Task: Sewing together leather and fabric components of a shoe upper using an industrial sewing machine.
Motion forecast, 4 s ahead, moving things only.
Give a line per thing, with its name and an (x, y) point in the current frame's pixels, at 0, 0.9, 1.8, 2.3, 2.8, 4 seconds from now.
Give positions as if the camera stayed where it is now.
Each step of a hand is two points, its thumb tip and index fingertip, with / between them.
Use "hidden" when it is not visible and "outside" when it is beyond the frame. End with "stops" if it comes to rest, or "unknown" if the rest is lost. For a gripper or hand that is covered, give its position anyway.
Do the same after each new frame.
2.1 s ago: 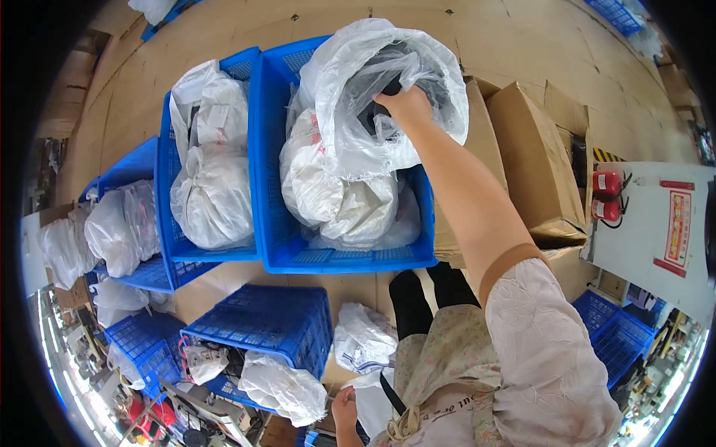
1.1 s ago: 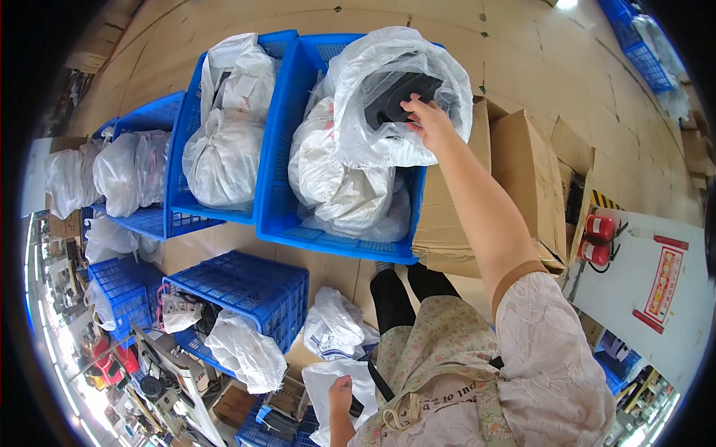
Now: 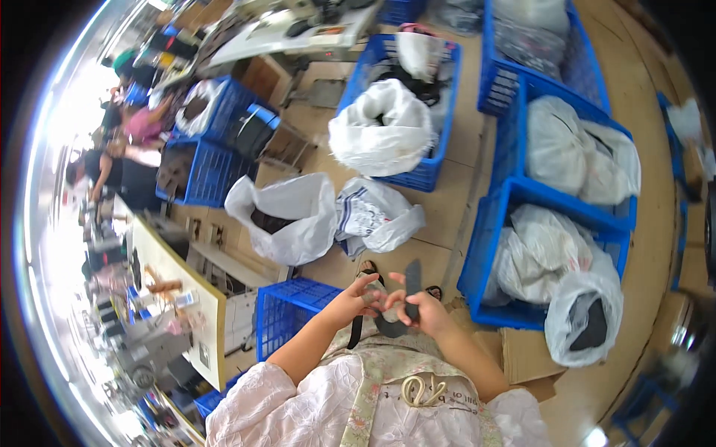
black U-shaped fabric strip: (409, 313) (261, 185) (269, 48) (250, 52) (229, 74) (243, 65)
brown leather boot upper with eyelets: (196, 107) (196, 107) (196, 107) (197, 116) (195, 79) (233, 62)
left hand: (373, 289)/(380, 284) (245, 191)/(246, 184) (210, 118)/(208, 122) (187, 120)/(186, 128) (180, 98)/(178, 97) (216, 70)/(217, 69)
right hand: (411, 298)/(392, 278) (251, 144)/(249, 147) (267, 39)/(269, 44) (249, 53)/(249, 56) (230, 63)/(230, 66) (252, 45)/(248, 50)

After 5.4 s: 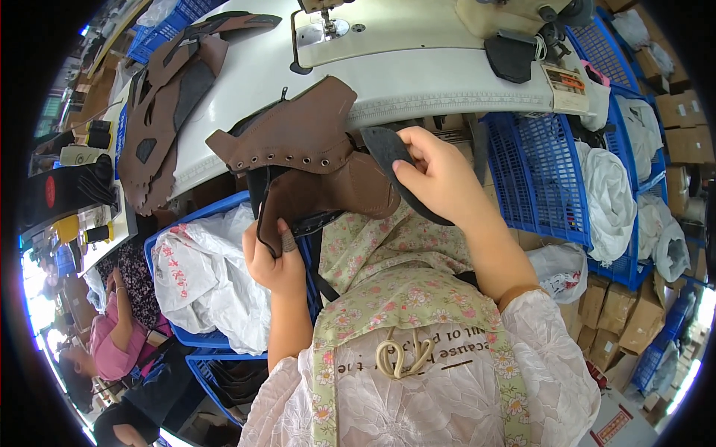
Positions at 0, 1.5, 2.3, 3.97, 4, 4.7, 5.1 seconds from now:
black U-shaped fabric strip: (416, 201) (479, 119) (477, 115) (537, 125) (538, 125) (502, 193) (490, 173)
brown leather boot upper with eyelets: (308, 160) (311, 157) (307, 159) (324, 158) stops
left hand: (282, 219)/(274, 212) (287, 222)/(277, 215) (302, 224)/(287, 205) (294, 218)/(285, 214) stops
right hand: (394, 164)/(394, 149) (424, 213)/(429, 210) (427, 209)/(431, 205) (465, 150)/(455, 134) (465, 149)/(457, 134) (455, 140)/(435, 130) (434, 98)/(421, 133)

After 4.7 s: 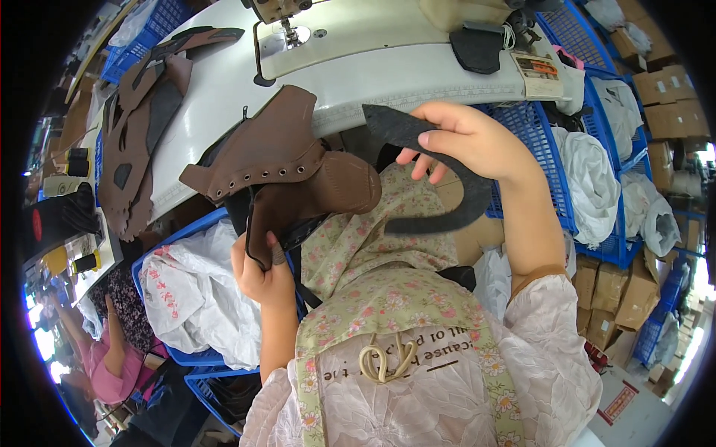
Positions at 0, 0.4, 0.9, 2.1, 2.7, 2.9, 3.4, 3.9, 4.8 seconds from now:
black U-shaped fabric strip: (475, 190) (462, 170) (458, 156) (404, 173) (382, 180) (382, 179) (365, 139) (363, 116) (390, 115)
brown leather boot upper with eyelets: (285, 173) (287, 172) (289, 176) (283, 173) (282, 174) (280, 174) (262, 136) (262, 127) (275, 122)
left hand: (272, 233)/(262, 227) (272, 233)/(263, 227) (272, 234)/(263, 227) (264, 230)/(255, 222) (262, 230)/(251, 219) (256, 230)/(248, 220) (263, 196)/(242, 184) (251, 207)/(239, 190) (267, 61)/(255, 61)
right hand: (421, 140)/(401, 131) (397, 99)/(387, 135) (394, 64)/(378, 133) (339, 142)/(335, 149) (320, 135)/(306, 135) (318, 131)/(304, 134) (293, 102)/(284, 99) (291, 97)/(280, 99) (308, 86)/(317, 76)

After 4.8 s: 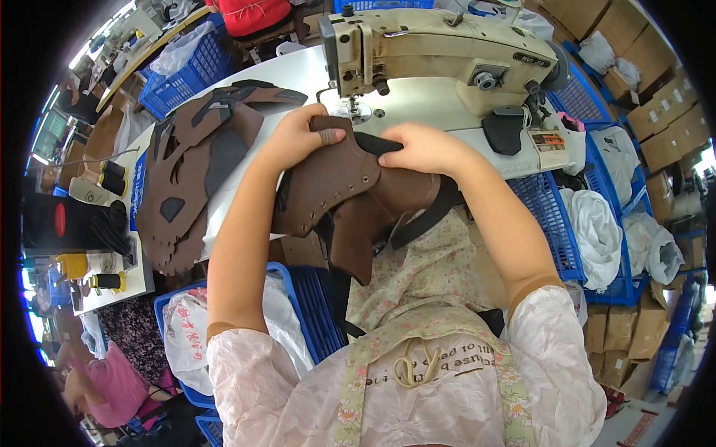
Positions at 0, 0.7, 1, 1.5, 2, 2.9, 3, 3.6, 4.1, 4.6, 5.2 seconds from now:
black U-shaped fabric strip: (445, 196) (420, 193) (423, 194) (421, 197) (418, 205) (422, 200) (431, 180) (435, 177) (437, 162) (429, 194) (431, 185)
left hand: (345, 136)/(330, 132) (344, 143)/(333, 134) (343, 140)/(331, 130) (332, 168)/(326, 158) (338, 180)/(339, 147) (341, 171)/(341, 142) (342, 172)/(345, 142) (346, 170)/(356, 141) (344, 170)/(356, 140) (337, 181)/(360, 139) (341, 169)/(353, 130)
right hand: (381, 165)/(384, 156) (366, 168)/(377, 148) (366, 177)/(364, 164) (361, 181)/(363, 171) (360, 189)/(362, 172) (376, 161)/(382, 158) (386, 136)/(389, 123) (390, 131)/(390, 132) (394, 140)/(380, 135) (371, 163)/(381, 152) (376, 164)/(375, 142)

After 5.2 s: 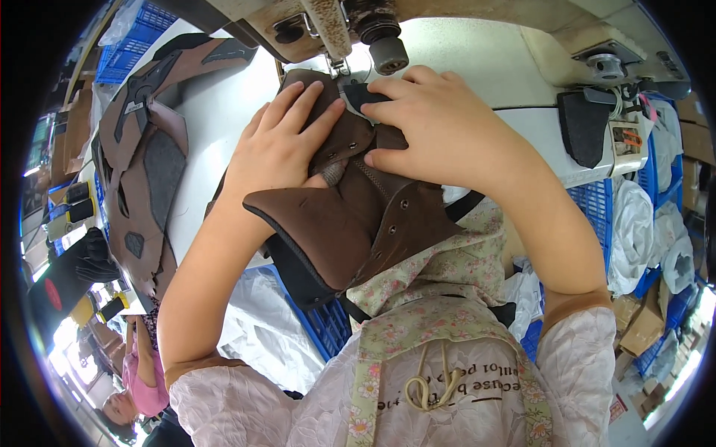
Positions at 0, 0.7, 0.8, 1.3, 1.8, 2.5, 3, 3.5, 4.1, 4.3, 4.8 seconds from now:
black U-shaped fabric strip: (468, 201) (483, 183) (485, 181) (484, 181) (482, 182) (477, 188) (474, 191) (475, 189) (478, 183) (479, 180) (478, 176)
brown leather boot upper with eyelets: (349, 192) (354, 192) (355, 191) (358, 185) (356, 186) (357, 189) (356, 186) (356, 185) (357, 179) (357, 177) (357, 174)
left hand: (323, 166)/(338, 98) (336, 157)/(345, 99) (339, 155)/(346, 99) (339, 151)/(348, 103) (342, 153)/(346, 104) (333, 162)/(349, 99) (330, 162)/(350, 97) (329, 159)/(350, 93) (328, 154)/(346, 90) (327, 150)/(346, 87) (326, 145)/(345, 83)
right hand: (380, 158)/(378, 110) (395, 133)/(378, 99) (396, 125)/(378, 95) (399, 116)/(386, 99) (393, 118)/(384, 102) (389, 113)/(387, 104) (382, 121)/(392, 110) (387, 112)/(394, 105) (386, 98)/(373, 86) (386, 95)/(371, 84) (388, 91)/(372, 81)

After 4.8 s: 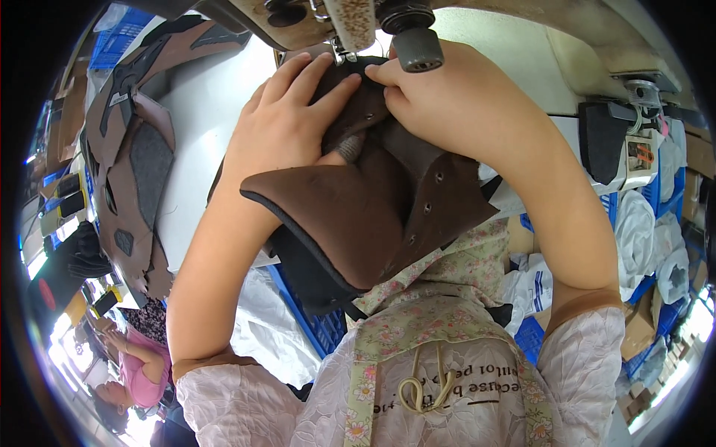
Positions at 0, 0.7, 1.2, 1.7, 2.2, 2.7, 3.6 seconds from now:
black U-shaped fabric strip: (491, 187) (491, 183) (484, 187) (480, 190) (475, 191) (473, 189) (487, 180)
left hand: (326, 142)/(350, 74) (333, 143)/(350, 72) (328, 141)/(349, 74) (325, 140)/(348, 74) (328, 135)/(348, 73) (321, 135)/(347, 74) (358, 152)/(349, 89)
right hand: (398, 86)/(381, 72) (398, 82)/(381, 68) (390, 85)/(378, 72) (389, 91)/(391, 87) (389, 86)/(387, 77) (387, 96)/(389, 84) (392, 100)/(386, 86)

